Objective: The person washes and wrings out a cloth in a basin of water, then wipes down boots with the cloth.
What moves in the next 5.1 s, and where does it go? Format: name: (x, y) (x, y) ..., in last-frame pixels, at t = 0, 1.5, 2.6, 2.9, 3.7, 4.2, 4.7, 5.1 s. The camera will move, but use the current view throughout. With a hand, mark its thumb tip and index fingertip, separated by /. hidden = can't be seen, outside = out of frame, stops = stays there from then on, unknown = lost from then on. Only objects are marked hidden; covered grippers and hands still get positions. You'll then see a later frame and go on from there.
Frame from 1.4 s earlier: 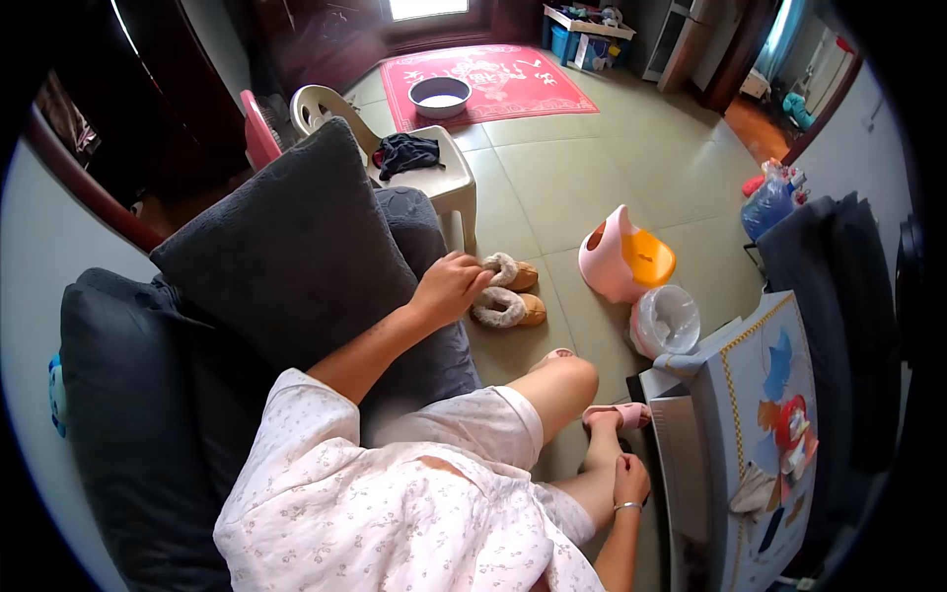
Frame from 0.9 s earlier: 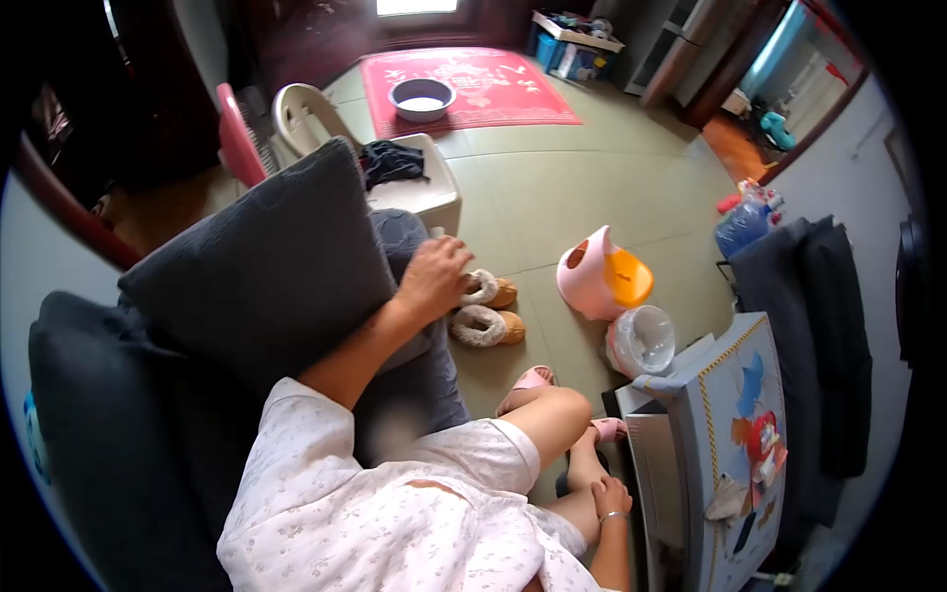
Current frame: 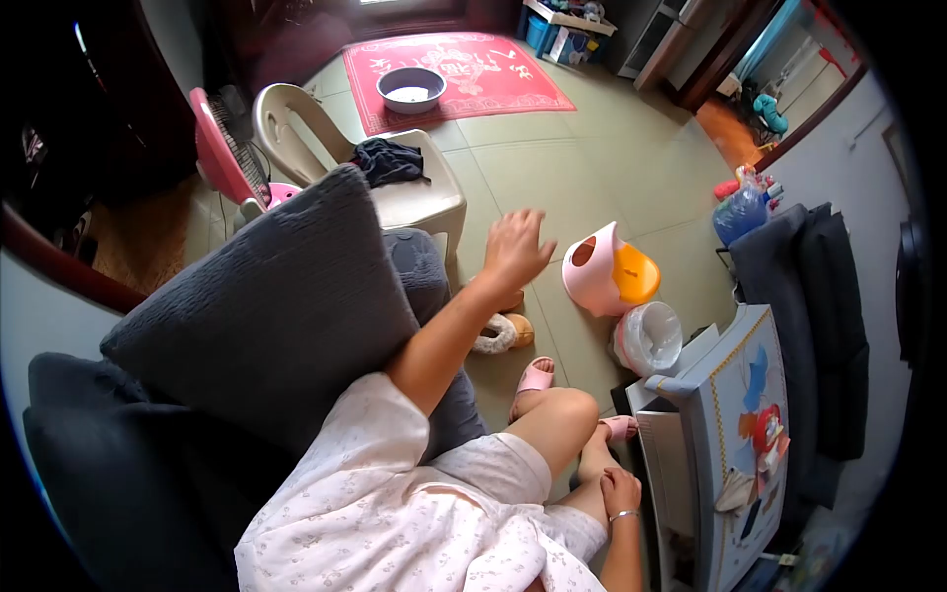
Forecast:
left hand: (553, 238)/(541, 209) (542, 276)/(538, 274) (511, 341)/(501, 342) (473, 399)/(460, 395) (539, 325)/(533, 336) (542, 160)/(541, 168) (494, 102)/(493, 108) (412, 43)/(416, 47)
right hand: (604, 475)/(607, 469) (612, 456)/(616, 452) (609, 450)/(612, 446) (609, 441)/(611, 438) (679, 346)/(671, 354) (675, 249)/(669, 254) (573, 36)/(571, 40) (523, 25)/(524, 30)

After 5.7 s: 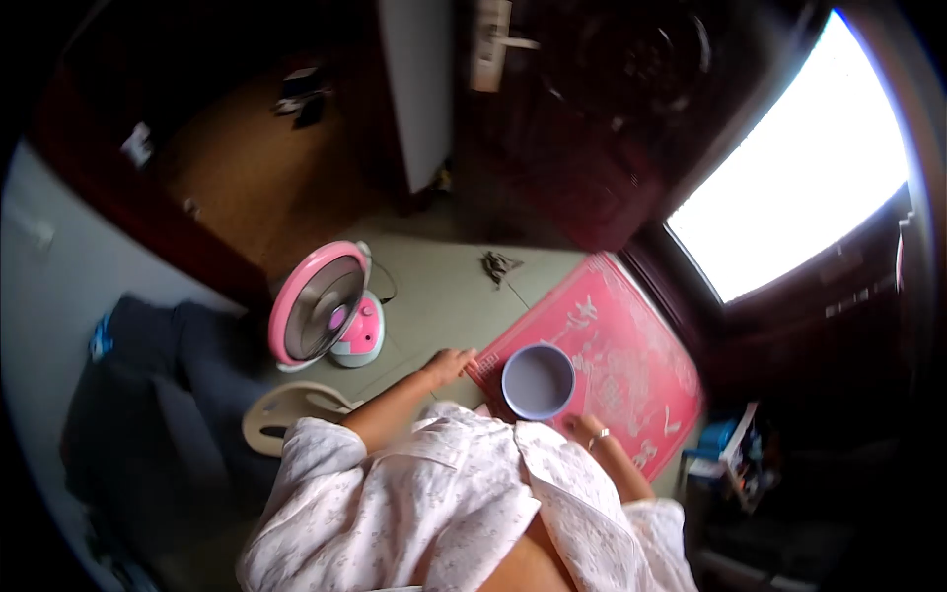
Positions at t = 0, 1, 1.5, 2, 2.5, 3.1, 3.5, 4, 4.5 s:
gray-brown cloth: (497, 266) (497, 266) (502, 264) (578, 313) (558, 377) (541, 382) (543, 374) (540, 380) (543, 382)
left hand: (474, 347)/(473, 364) (513, 270)/(513, 267) (496, 275)/(500, 269) (577, 304)/(579, 309) (564, 365)/(567, 368) (532, 369)/(540, 375) (550, 379)/(544, 383) (545, 384)/(541, 387) (550, 371)/(555, 369)
right hand: (563, 422)/(564, 422) (531, 352)/(530, 352) (535, 370)/(533, 370) (569, 339)/(581, 341) (544, 399)/(551, 400) (529, 395)/(541, 390) (543, 368)/(549, 372) (558, 379)/(556, 383) (544, 397)/(556, 397)

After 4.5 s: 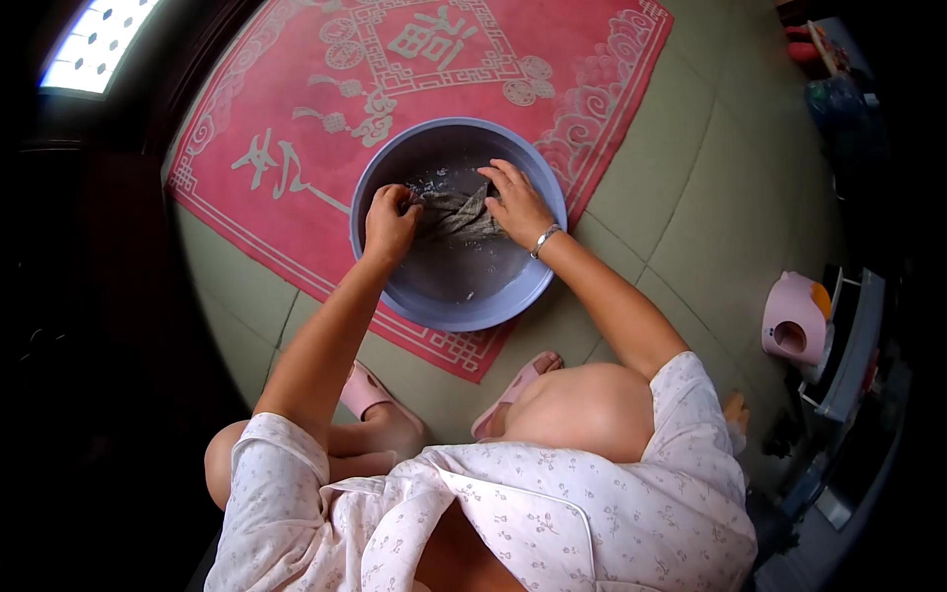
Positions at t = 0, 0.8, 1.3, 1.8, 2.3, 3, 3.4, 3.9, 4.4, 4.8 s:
gray-brown cloth: (453, 215) (447, 169) (453, 226) (451, 233) (427, 213) (451, 196) (425, 220) (459, 219) (466, 204) (463, 207)
left hand: (416, 198)/(407, 187) (400, 144)/(395, 141) (409, 206)/(404, 201) (431, 196)/(440, 197) (427, 183)/(444, 188) (413, 204)/(404, 215) (423, 193)/(445, 205) (442, 178)/(459, 191) (432, 202)/(410, 156) (399, 226)/(395, 194)
right hand: (490, 195)/(481, 163) (500, 177)/(499, 163) (491, 230)/(488, 219) (440, 222)/(438, 215) (396, 239)/(407, 240) (487, 204)/(481, 158) (408, 238)/(419, 233) (468, 180)/(481, 195) (501, 161)/(492, 172) (516, 174)/(523, 169)

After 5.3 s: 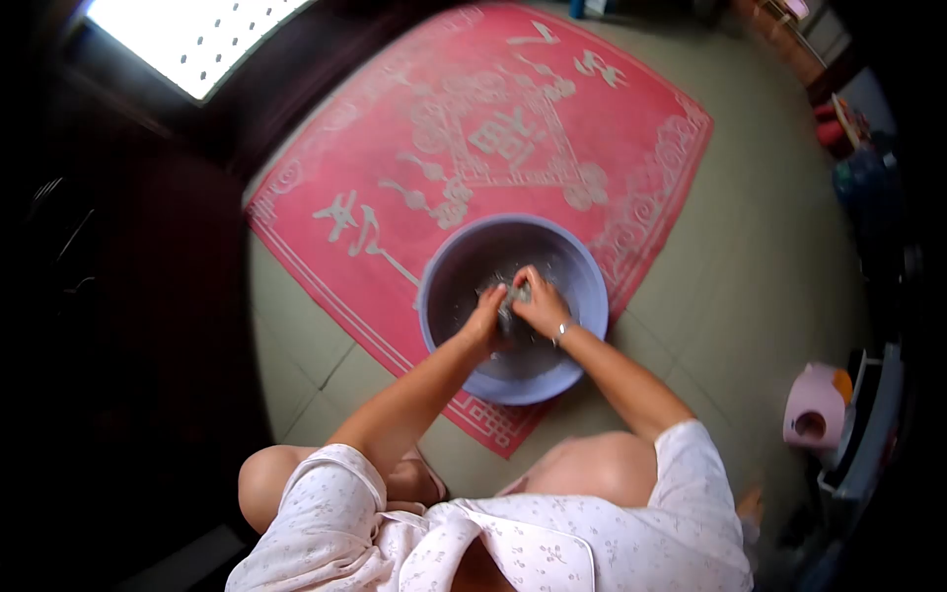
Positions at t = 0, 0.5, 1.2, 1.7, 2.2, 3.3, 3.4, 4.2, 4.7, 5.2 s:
gray-brown cloth: (511, 306) (518, 322) (524, 307) (510, 306) (510, 300) (502, 328) (489, 317) (519, 304) (509, 322) (517, 300)
left hand: (505, 282)/(503, 286) (506, 279)/(518, 283) (501, 263)/(514, 274) (490, 295)/(474, 285) (501, 277)/(512, 296) (493, 299)/(506, 309) (476, 288)/(508, 301) (485, 279)/(497, 288) (491, 340)/(492, 311) (477, 293)/(473, 276)
right hand: (513, 296)/(519, 280) (501, 280)/(513, 283) (530, 264)/(542, 262) (527, 293)/(532, 273) (468, 325)/(480, 325) (494, 321)/(498, 308) (484, 316)/(487, 309) (547, 260)/(559, 276) (527, 336)/(526, 326) (559, 276)/(561, 267)

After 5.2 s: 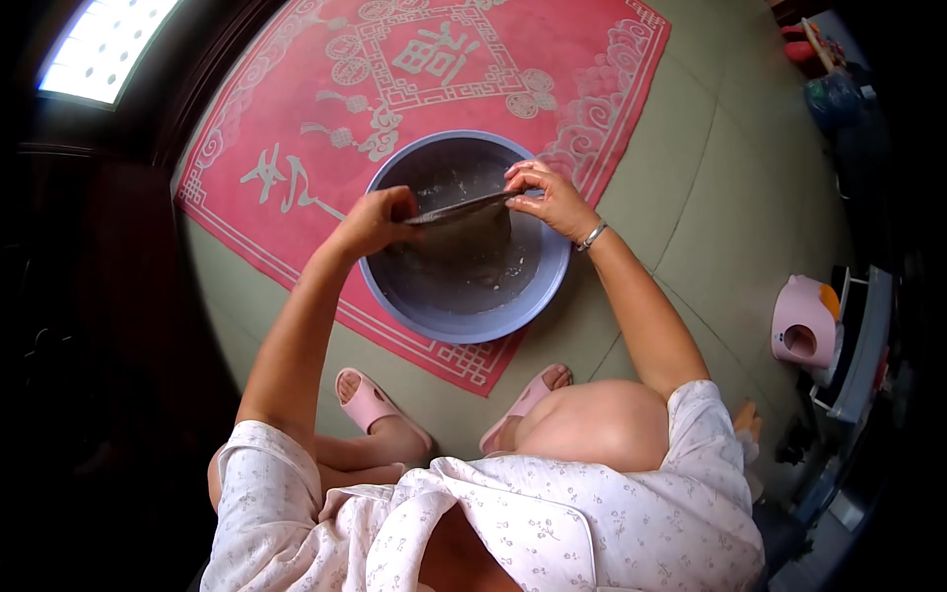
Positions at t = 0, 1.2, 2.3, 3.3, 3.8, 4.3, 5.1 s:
gray-brown cloth: (462, 226) (476, 231) (455, 239) (469, 257) (468, 250) (443, 248) (473, 274)
left hand: (415, 226)/(408, 207) (481, 204)/(479, 157) (452, 231)/(481, 267) (496, 257)/(477, 275) (449, 246)/(445, 233) (449, 263)/(448, 262) (499, 299)/(488, 274)
right hand: (507, 193)/(508, 183) (497, 206)/(485, 189) (487, 225)/(480, 207) (467, 231)/(467, 215) (453, 274)/(472, 279) (472, 297)/(472, 215) (476, 258)/(479, 248)

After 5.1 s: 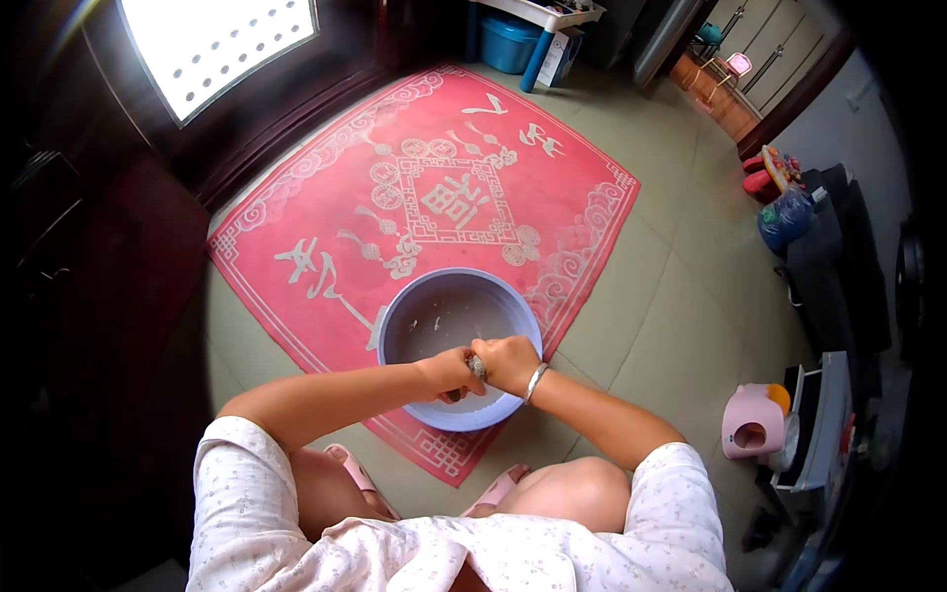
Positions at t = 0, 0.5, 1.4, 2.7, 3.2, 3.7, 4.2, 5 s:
gray-brown cloth: (473, 369) (471, 362) (463, 360) (464, 369) (465, 361) (420, 312) hidden hidden
left hand: (492, 384)/(485, 369) (460, 365)/(470, 342) (497, 342)/(487, 350) (458, 368)/(463, 353) (455, 353)/(475, 335) (437, 344)/(429, 333) unknown
right hand: (476, 359)/(479, 352) (461, 373)/(466, 363) (483, 339)/(479, 317) (460, 372)/(467, 369) (451, 365)/(456, 359) (499, 342)/(505, 311) unknown

